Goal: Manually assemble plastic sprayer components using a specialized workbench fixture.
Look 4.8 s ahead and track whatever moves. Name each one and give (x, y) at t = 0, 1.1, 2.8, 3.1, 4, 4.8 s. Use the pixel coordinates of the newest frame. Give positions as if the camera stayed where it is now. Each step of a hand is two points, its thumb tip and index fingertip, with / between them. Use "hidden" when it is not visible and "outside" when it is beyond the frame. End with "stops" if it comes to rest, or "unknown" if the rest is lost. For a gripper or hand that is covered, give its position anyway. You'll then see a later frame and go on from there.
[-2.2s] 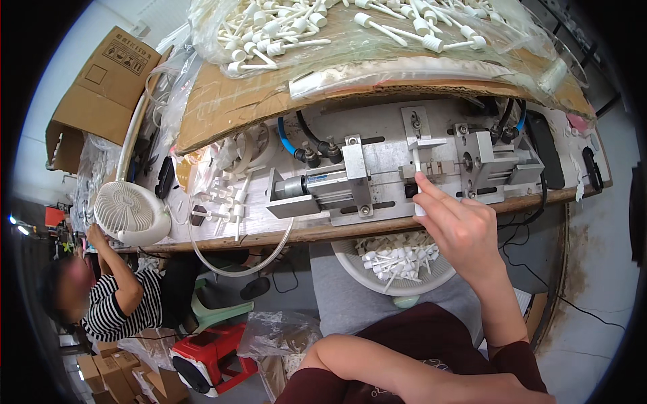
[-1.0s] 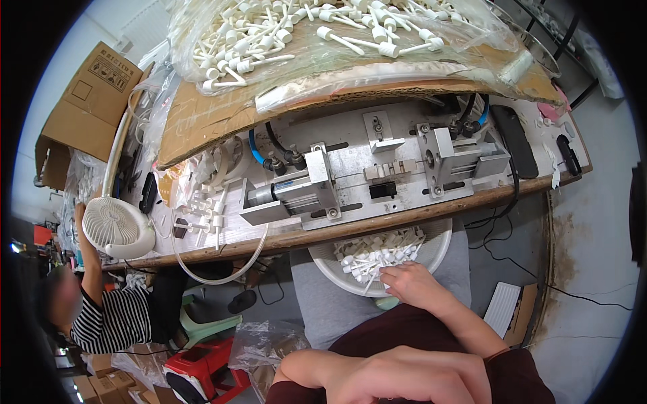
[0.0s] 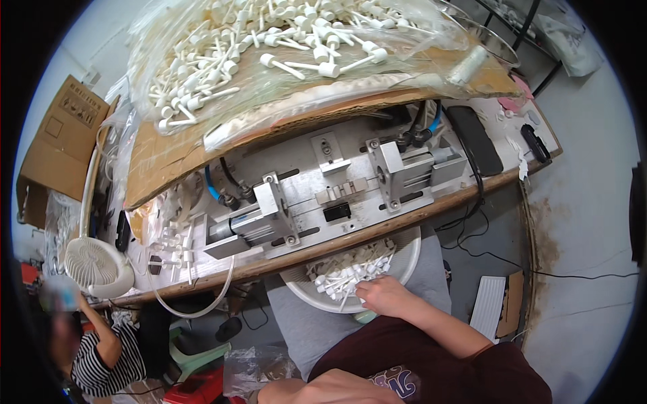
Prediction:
left hand: outside outside (335, 341)/(341, 332) (349, 338)/(353, 332) (350, 336)/(350, 324) (348, 328)/(350, 319)

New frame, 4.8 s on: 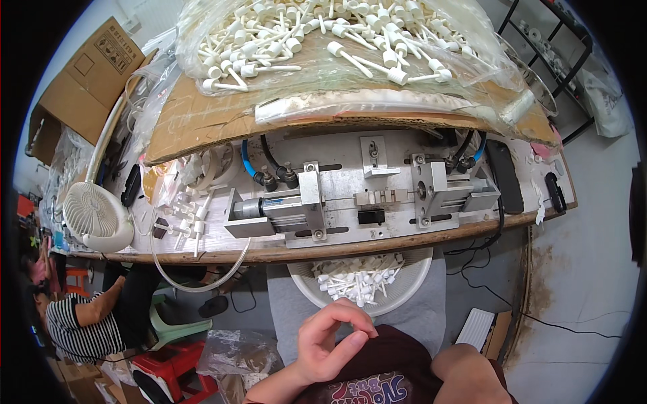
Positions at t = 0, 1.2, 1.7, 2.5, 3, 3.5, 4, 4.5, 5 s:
left hand: (360, 335)/(364, 326) outside unknown

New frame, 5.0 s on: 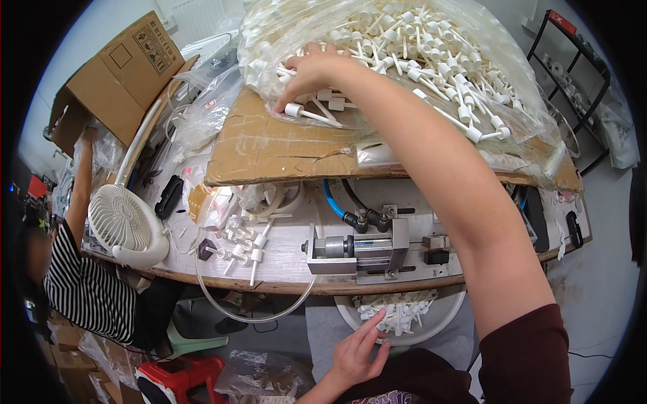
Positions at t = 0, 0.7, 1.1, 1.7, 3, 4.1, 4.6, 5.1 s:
white plastic cap with stem: hidden hidden hidden (508, 80) (439, 257) (435, 239) (443, 254) hidden
white plastic cap with stem: hidden hidden hidden (494, 113) (508, 284) (490, 271) (482, 278) (432, 241)
white plastic cap with stem: (308, 114) (319, 122) stops
left hand: (385, 341)/(375, 323) (402, 345)/(404, 327) (406, 348)/(415, 332) (413, 349)/(426, 336) (436, 296)/(443, 274) (433, 282)/(439, 266) (453, 298)/(464, 277) (431, 285)/(437, 269)
right hand: (282, 114)/(289, 65) (400, 113)/(384, 89) (407, 111)/(407, 96) (483, 88)/(473, 106) (512, 274)/(487, 281) (492, 279)/(484, 261) (485, 277)/(480, 269) (473, 114)/(482, 94)

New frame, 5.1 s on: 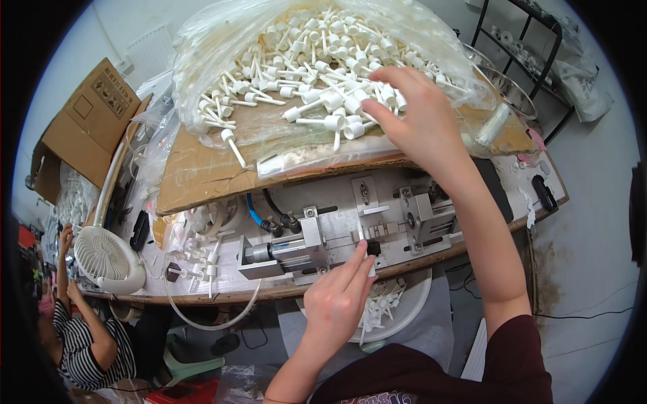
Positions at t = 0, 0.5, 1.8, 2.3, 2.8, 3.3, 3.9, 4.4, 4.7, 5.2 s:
white plastic cap with stem: hidden (355, 99) (365, 275) (367, 236) (367, 243) hidden hidden hidden hidden hidden
white plastic cap with stem: hidden hidden (362, 260) (424, 245) (403, 271) (403, 274) (367, 234) (366, 236) (378, 312) hidden
white plastic cap with stem: hidden hidden (361, 288) (426, 229) (416, 266) (426, 258) (437, 248) (396, 242) (370, 240) (367, 233)
left hand: (369, 278)/(369, 261) (373, 275)/(374, 257) (362, 282)/(365, 266) (374, 275)/(375, 259) (390, 285)/(385, 260) (395, 301)/(388, 277) (368, 276)/(372, 258) (373, 277)/(375, 259) (374, 341)/(379, 327) (383, 332)/(380, 309)
right hand: (367, 102)/(378, 79) (350, 104)/(344, 91) (384, 284)/(377, 260) (437, 251)/(436, 226) (411, 282)/(422, 259) (395, 298)/(400, 278) (420, 291)/(436, 259) (402, 274)/(401, 254) (386, 285)/(378, 266) (386, 265)/(378, 254)

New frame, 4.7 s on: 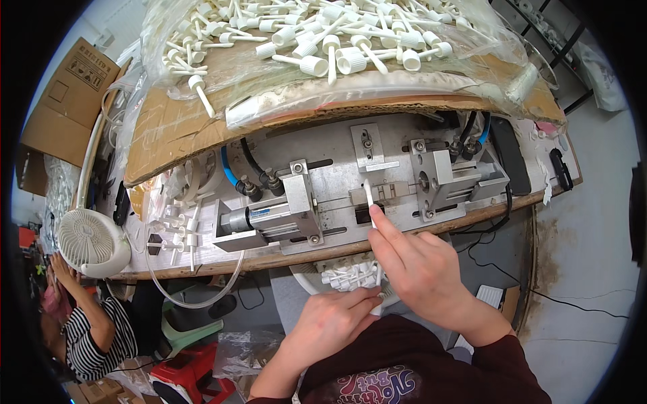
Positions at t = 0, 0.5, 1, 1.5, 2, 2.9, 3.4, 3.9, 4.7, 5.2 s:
white plastic cap with stem: hidden hidden hidden hidden hidden (302, 62) (318, 111) (366, 200) (347, 238) (339, 269)
white plastic cap with stem: hidden hidden hidden hidden hidden hidden hidden (408, 63) (370, 217) (364, 189)
left hand: (373, 319)/(379, 303) (383, 300)/(380, 275) (324, 267)/(300, 251) (340, 269)/(298, 248) (322, 274)/(296, 263) (310, 72)/(294, 45) (339, 154)/(325, 118) (370, 245)/(373, 226) (347, 252)/(343, 217) (336, 249)/(342, 235)
right hand: (389, 258)/(380, 234) (390, 232)/(381, 220) (378, 291)/(370, 286) (391, 274)/(362, 250) (369, 258)/(357, 226) (427, 210)/(429, 200) (327, 68)/(361, 56) (392, 67)/(396, 52) (404, 263)/(400, 243) (387, 246)/(380, 229)

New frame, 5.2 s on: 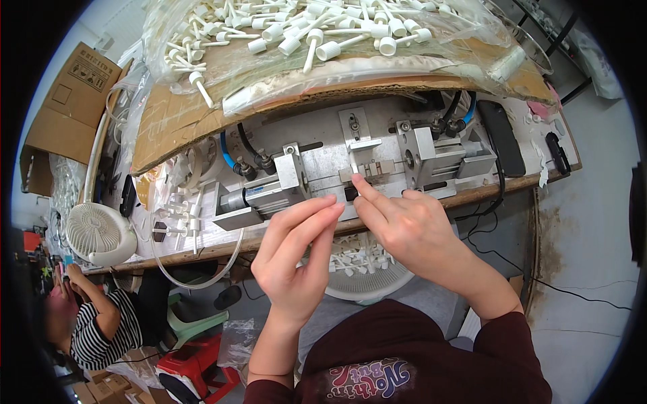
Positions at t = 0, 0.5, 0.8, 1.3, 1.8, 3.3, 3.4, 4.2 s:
white plastic cap with stem: (334, 247) (333, 266) (338, 274) (344, 284) (357, 177) hidden hidden hidden
white plastic cap with stem: (368, 193) (359, 188) (374, 281) hidden hidden hidden hidden hidden
white plastic cap with stem: (387, 44) (387, 44) (387, 44) (387, 44) (378, 43) (356, 167) (356, 167) hidden
white plastic cap with stem: (338, 47) (338, 47) (338, 47) (338, 47) (338, 47) (351, 44) (352, 44) (353, 188)
left hand: (326, 221)/(330, 205) (335, 269)/(333, 264) (347, 278)/(343, 271) (349, 293)/(353, 277) (366, 222)/(366, 202) (341, 54)/(335, 40) (341, 53)/(334, 40) (363, 216)/(359, 203)
right hand: (379, 222)/(370, 205) (374, 221)/(369, 207) (381, 291)/(375, 274) (419, 122)/(411, 101) (382, 44)/(375, 36) (370, 219)/(366, 205) (370, 220)/(366, 205) (401, 57)/(395, 43)

